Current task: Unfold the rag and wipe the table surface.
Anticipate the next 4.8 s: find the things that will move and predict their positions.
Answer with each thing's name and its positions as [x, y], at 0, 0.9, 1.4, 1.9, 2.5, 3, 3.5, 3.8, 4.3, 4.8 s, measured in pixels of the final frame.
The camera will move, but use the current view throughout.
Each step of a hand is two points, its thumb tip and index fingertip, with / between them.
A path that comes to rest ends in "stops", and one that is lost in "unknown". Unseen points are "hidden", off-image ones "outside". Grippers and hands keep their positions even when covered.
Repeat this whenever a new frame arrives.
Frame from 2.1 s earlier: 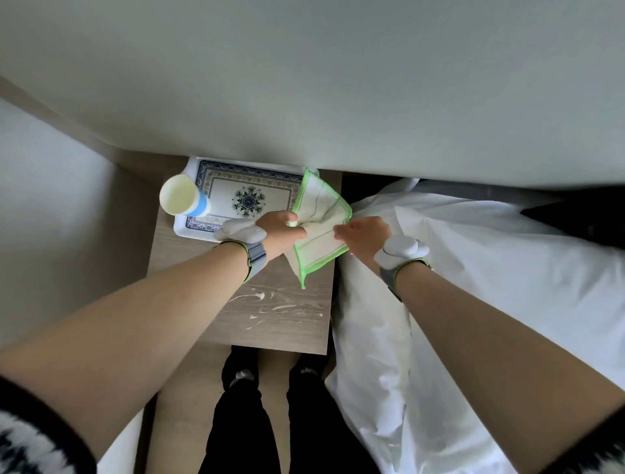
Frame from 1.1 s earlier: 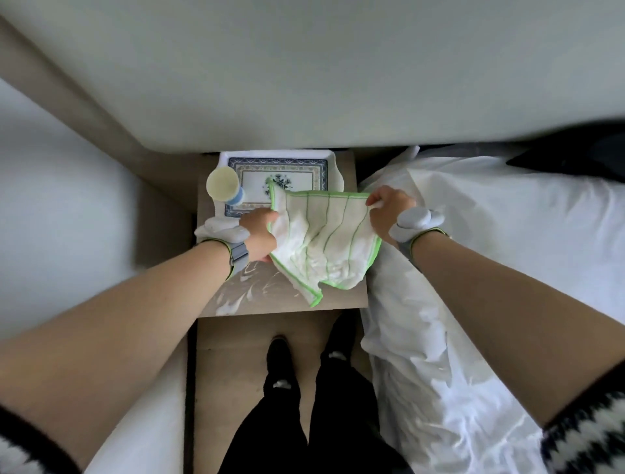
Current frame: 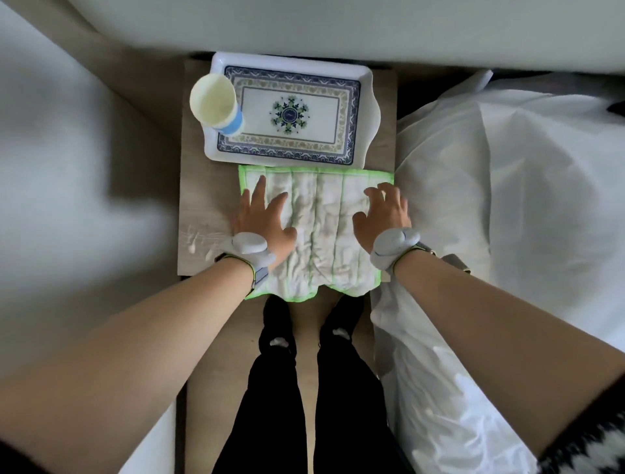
white rag with green trim: [316, 230] [317, 225] [313, 225] [246, 225] [212, 228] [255, 230] [333, 231] [334, 229] [295, 232] [239, 231]
left hand: [288, 227]/[285, 191] [321, 226]/[313, 197] [314, 228]/[305, 200] [247, 231]/[240, 202] [205, 234]/[191, 208] [267, 242]/[253, 214] [349, 240]/[336, 210] [348, 239]/[338, 210] [295, 248]/[292, 221] [238, 248]/[235, 222]
right hand: [362, 211]/[367, 189] [327, 226]/[342, 194] [320, 224]/[339, 195] [255, 228]/[278, 199] [207, 230]/[225, 198] [274, 237]/[285, 206] [356, 236]/[365, 206] [355, 236]/[365, 205] [303, 243]/[320, 209] [247, 242]/[263, 208]

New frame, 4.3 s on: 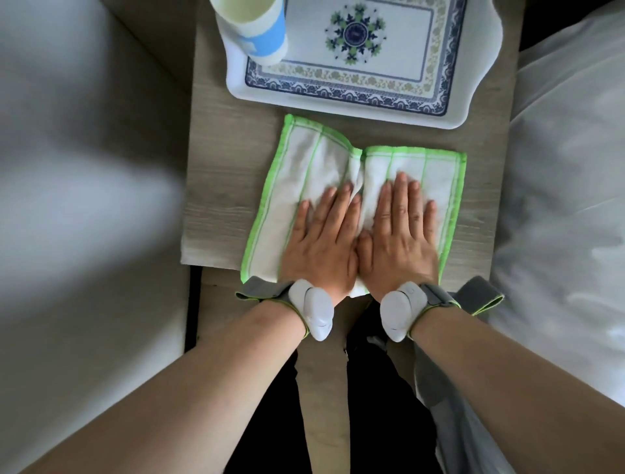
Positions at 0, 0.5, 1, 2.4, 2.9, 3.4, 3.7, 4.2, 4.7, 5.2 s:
white rag with green trim: [353, 213] [273, 207] [240, 200] [208, 204] [205, 216] [209, 182] [210, 201] [246, 198] [262, 198] [304, 201]
left hand: [353, 237]/[349, 197] [271, 231]/[268, 195] [222, 223]/[217, 189] [181, 237]/[186, 195] [180, 252]/[184, 209] [181, 182]/[183, 139] [174, 205]/[188, 168] [245, 204]/[262, 170] [265, 199]/[269, 144] [326, 210]/[328, 140]
right hand: [364, 230]/[393, 182] [283, 224]/[310, 176] [231, 211]/[257, 167] [184, 212]/[187, 167] [183, 227]/[182, 183] [184, 144]/[185, 106] [188, 173]/[192, 129] [261, 180]/[276, 133] [274, 172]/[285, 127] [331, 175]/[337, 126]

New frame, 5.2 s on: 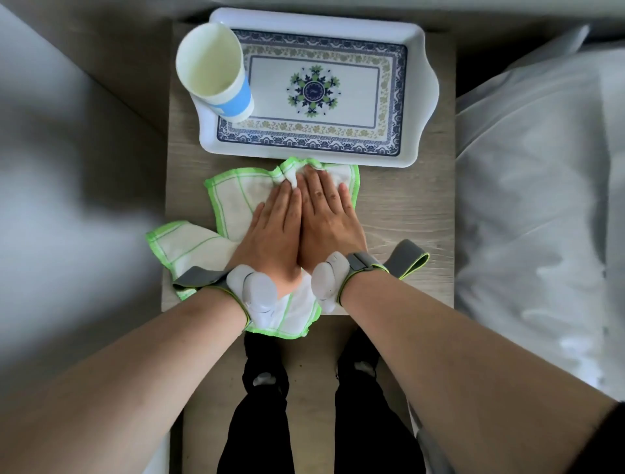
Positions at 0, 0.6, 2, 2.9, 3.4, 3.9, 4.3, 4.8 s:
white rag with green trim: [275, 242] [346, 243] [259, 278] [239, 276] [369, 263] [359, 262] [250, 261] [201, 243]
left hand: [297, 249]/[293, 186] [368, 245]/[376, 187] [261, 311]/[286, 260] [251, 300]/[263, 250] [382, 280]/[404, 233] [377, 276]/[393, 230] [261, 276]/[272, 227] [197, 247]/[173, 204]
right hand: [298, 217]/[301, 172] [372, 220]/[382, 178] [283, 281]/[312, 244] [265, 273]/[282, 229] [400, 255]/[420, 217] [391, 252]/[411, 218] [279, 248]/[295, 206] [192, 232]/[196, 189]

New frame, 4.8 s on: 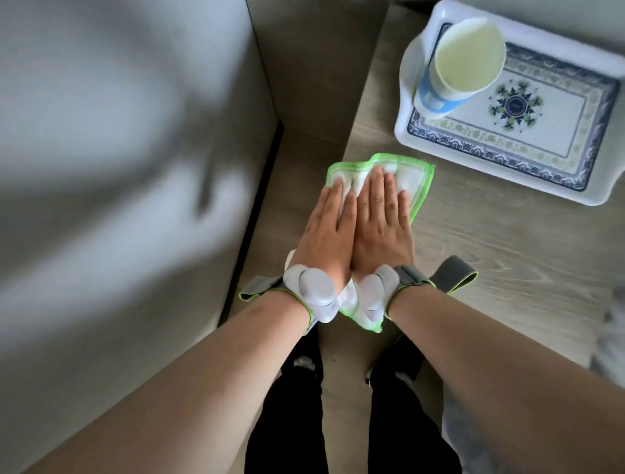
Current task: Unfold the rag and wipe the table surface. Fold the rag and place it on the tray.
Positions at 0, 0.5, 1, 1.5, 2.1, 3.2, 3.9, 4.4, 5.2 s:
white rag with green trim: [359, 230] [351, 227] [332, 249] [311, 279] [376, 317] outside outside [514, 299] [447, 273]
left hand: [353, 232]/[346, 184] [331, 235]/[326, 180] [311, 268]/[309, 252] [307, 322]/[291, 316] [377, 287]/[362, 273] outside outside [498, 299]/[454, 301] [412, 214]/[398, 207]
right hand: [352, 216]/[371, 175] [330, 196]/[335, 159] [310, 244]/[317, 223] [291, 289]/[295, 272] [358, 263]/[382, 275] outside outside [521, 302]/[555, 323] [529, 246]/[529, 240]

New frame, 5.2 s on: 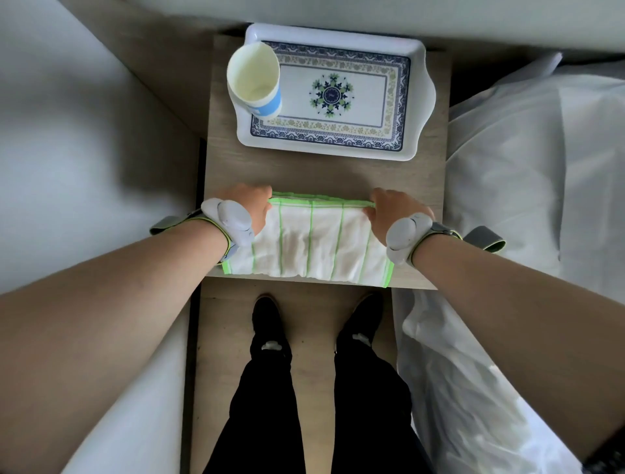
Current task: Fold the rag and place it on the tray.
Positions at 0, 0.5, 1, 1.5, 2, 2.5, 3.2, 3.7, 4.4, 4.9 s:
white rag with green trim: [311, 239] [314, 238] [313, 236] [317, 233] [298, 234] [271, 241] [265, 237] [267, 237] [265, 234] [273, 232]
left hand: [266, 198]/[259, 196] [265, 191]/[262, 185] [335, 266]/[335, 217] [341, 265]/[337, 220] [335, 258]/[332, 228] [254, 230]/[254, 236] [247, 236]/[231, 237] [253, 242]/[239, 241] [233, 241]/[227, 237] [246, 227]/[225, 235]
right hand: [368, 203]/[374, 198] [375, 204]/[379, 198] [370, 201]/[382, 204] [373, 190]/[387, 188] [346, 195]/[334, 207] [256, 199]/[258, 218] [245, 193]/[252, 187] [244, 187]/[249, 189] [241, 190]/[236, 178] [299, 204]/[318, 195]

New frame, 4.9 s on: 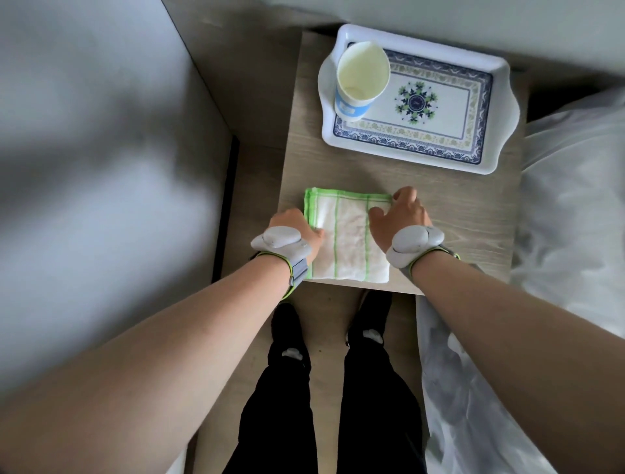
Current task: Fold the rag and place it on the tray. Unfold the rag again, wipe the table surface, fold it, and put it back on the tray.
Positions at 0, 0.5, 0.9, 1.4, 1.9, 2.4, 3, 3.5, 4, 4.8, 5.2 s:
white rag with green trim: [348, 236] [414, 182] [472, 128] [464, 116] [456, 135] [437, 187] [415, 235] [437, 200] [492, 127] [482, 126] [440, 108]
white tray with blue pattern: [416, 103] [416, 103] [416, 103] [416, 103] [411, 117] [393, 169] [374, 218] [377, 222] stops
white and blue paper cup: [360, 80] [360, 80] [360, 80] [360, 80] [354, 102] [330, 165] [306, 223] [309, 224] hidden hidden hidden
left hand: [318, 228]/[300, 235] [379, 174]/[369, 165] [429, 128]/[441, 111] [422, 130]/[425, 100] [415, 154]/[423, 125] [396, 206]/[405, 180] [379, 254]/[387, 228] [400, 222]/[406, 194] [448, 143]/[456, 117] [471, 130]/[472, 94] [431, 106]/[431, 72]
right hand: [378, 208]/[395, 201] [455, 155]/[455, 134] [506, 127]/[505, 90] [504, 116]/[486, 103] [496, 137]/[479, 126] [477, 190]/[463, 178] [455, 239]/[442, 225] [480, 202]/[469, 184] [539, 130]/[528, 106] [476, 127]/[493, 96] [436, 106]/[452, 73]

